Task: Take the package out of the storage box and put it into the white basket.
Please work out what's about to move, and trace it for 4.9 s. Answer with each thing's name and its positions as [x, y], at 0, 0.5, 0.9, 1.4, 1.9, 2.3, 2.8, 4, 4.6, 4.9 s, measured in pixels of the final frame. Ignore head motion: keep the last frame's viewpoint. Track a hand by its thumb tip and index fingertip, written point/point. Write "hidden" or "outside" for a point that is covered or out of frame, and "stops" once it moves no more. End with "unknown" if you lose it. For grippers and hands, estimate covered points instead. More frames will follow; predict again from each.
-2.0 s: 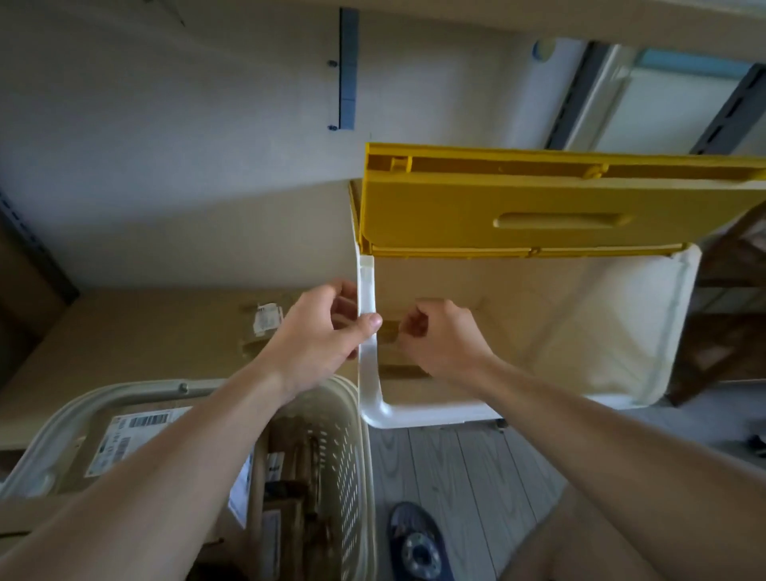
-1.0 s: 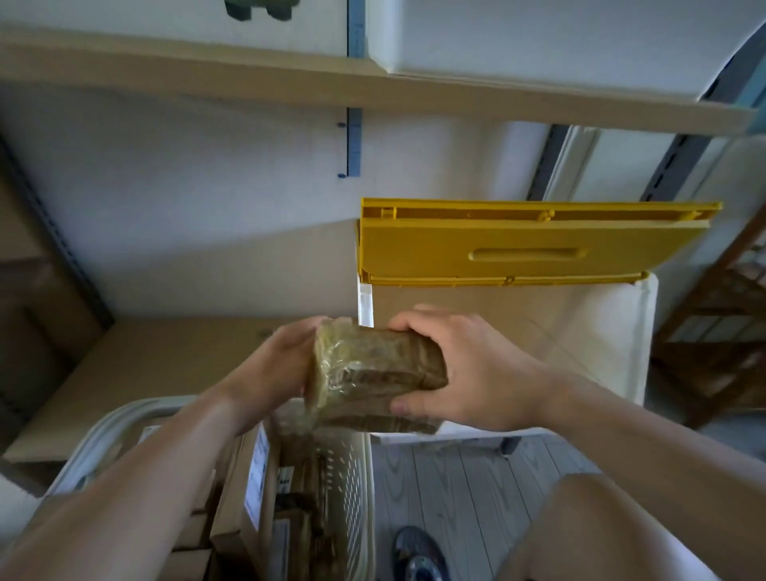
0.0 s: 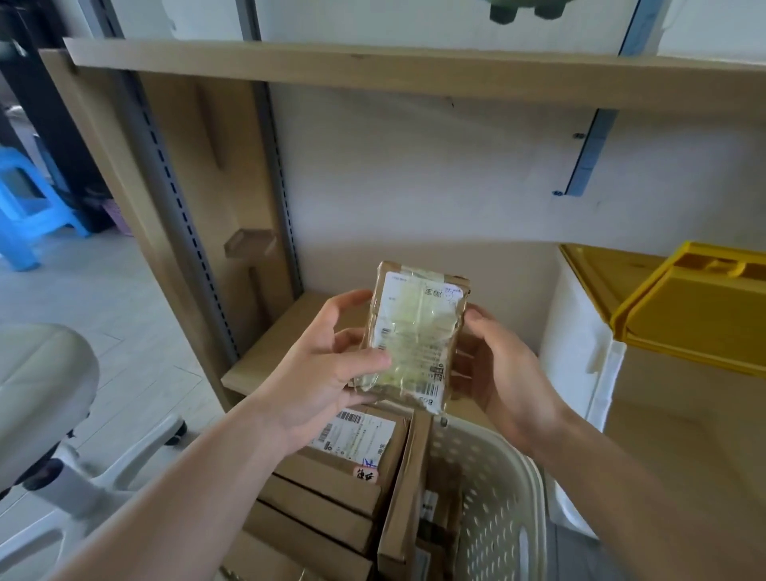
small package with yellowish taped label: [413, 338] [445, 362] [425, 335] [422, 351] [399, 344] [336, 339] [308, 400] [327, 429] stops
brown taped package with white label: [444, 371] [444, 371] [444, 371] [444, 371] [444, 371] [444, 371] [444, 371] [436, 362] [414, 320] [391, 304]
left hand: [387, 370]/[378, 305] [403, 333]/[385, 278] [405, 368]/[385, 336] [410, 361]/[388, 359] [375, 356]/[361, 350] [343, 369]/[311, 292] [287, 390]/[288, 391] [341, 359]/[349, 339] [372, 343]/[372, 317] [373, 303]/[374, 313]
right hand: [461, 314]/[429, 315] [462, 334]/[445, 312] [481, 327]/[490, 304] [476, 338]/[470, 312] [456, 339]/[448, 316] [340, 410]/[363, 327] [316, 451]/[327, 364] [400, 368]/[445, 347] [393, 332]/[432, 292] [357, 344]/[412, 262]

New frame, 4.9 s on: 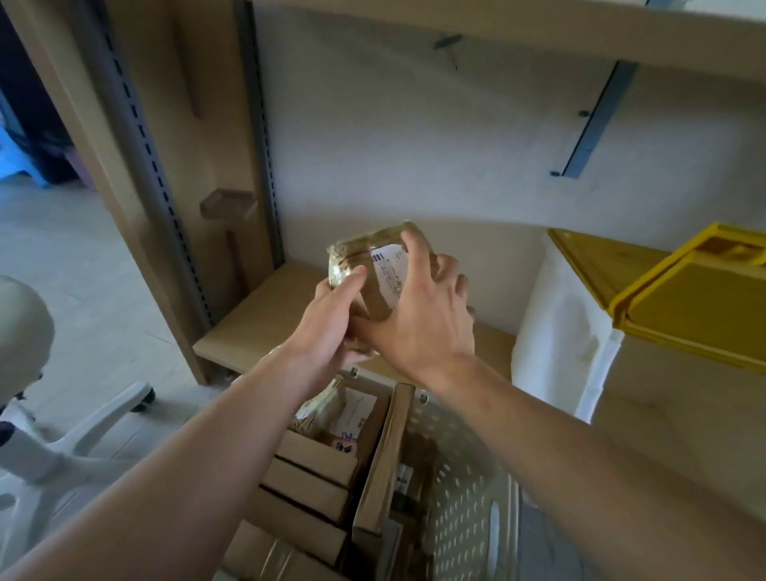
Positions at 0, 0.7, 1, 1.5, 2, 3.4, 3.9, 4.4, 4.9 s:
small package with yellowish taped label: [317, 410] [317, 410] [317, 410] [317, 410] [317, 410] [317, 410] [317, 410] [311, 404] [357, 355]
brown taped package with white label: [381, 273] [409, 350] [426, 366] [420, 318] [432, 306] [421, 475] [450, 473] [424, 466] [434, 471]
left hand: [361, 271]/[361, 283] [399, 303]/[410, 310] [412, 329]/[417, 340] [371, 294]/[369, 281] [391, 307]/[385, 259] [419, 434]/[408, 397] [420, 386]/[416, 384] [264, 421]/[317, 363] [335, 394]/[347, 310]
right hand: [342, 313]/[406, 230] [439, 325]/[431, 310] [455, 349]/[447, 336] [448, 347]/[446, 326] [486, 287]/[469, 281] [398, 547]/[411, 358] [449, 535]/[441, 403] [437, 493]/[416, 412] [421, 439]/[425, 356]

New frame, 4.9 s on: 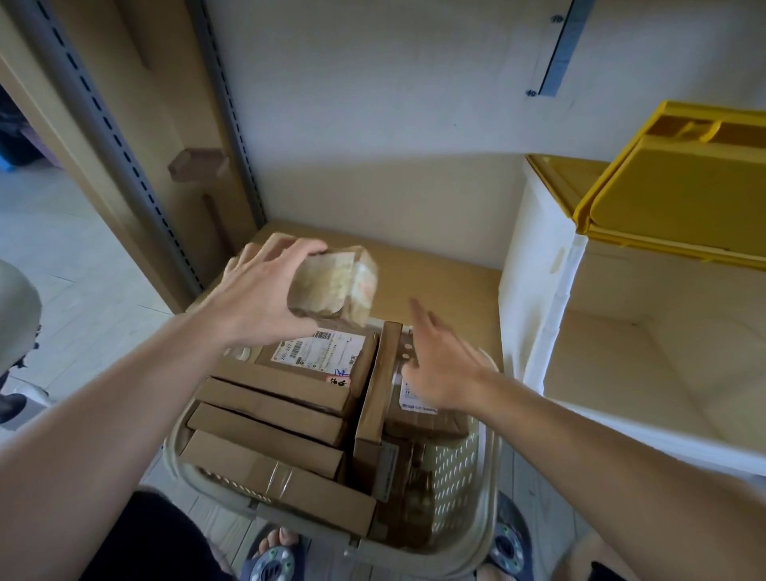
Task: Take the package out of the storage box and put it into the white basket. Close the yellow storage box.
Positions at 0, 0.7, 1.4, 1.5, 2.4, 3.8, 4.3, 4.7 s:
small package with yellowish taped label: [332, 287] [416, 453] [399, 470] [397, 469] [426, 470] stops
yellow folding storage box lid: [688, 183] [688, 183] [688, 183] [688, 183] [688, 183] outside outside outside
left hand: [319, 330]/[323, 250] [404, 411]/[428, 360] [384, 426]/[417, 378] [383, 426]/[417, 378] [380, 281]/[412, 263] [647, 220]/[641, 176] [672, 201]/[633, 216] [590, 216]/[588, 225]
right hand: [406, 365]/[405, 289] [433, 500]/[435, 427] [436, 472]/[419, 431] [425, 456]/[411, 422] [415, 352]/[427, 251] [755, 289]/outside outside outside

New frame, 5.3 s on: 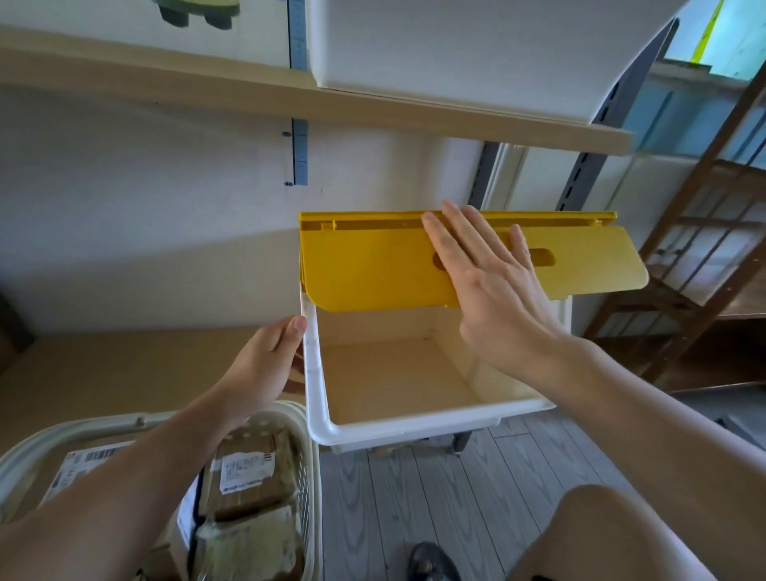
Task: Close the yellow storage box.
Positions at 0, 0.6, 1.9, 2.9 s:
yellow folding storage box lid: [469, 254] [483, 313] [438, 349] [437, 351]
left hand: [303, 316]/[313, 351] [299, 323]/[322, 346] [315, 326]/[336, 333] [306, 312]/[313, 309]
right hand: [472, 288]/[429, 204] [487, 334]/[424, 315] [406, 377]/[407, 373] [450, 335]/[481, 326]

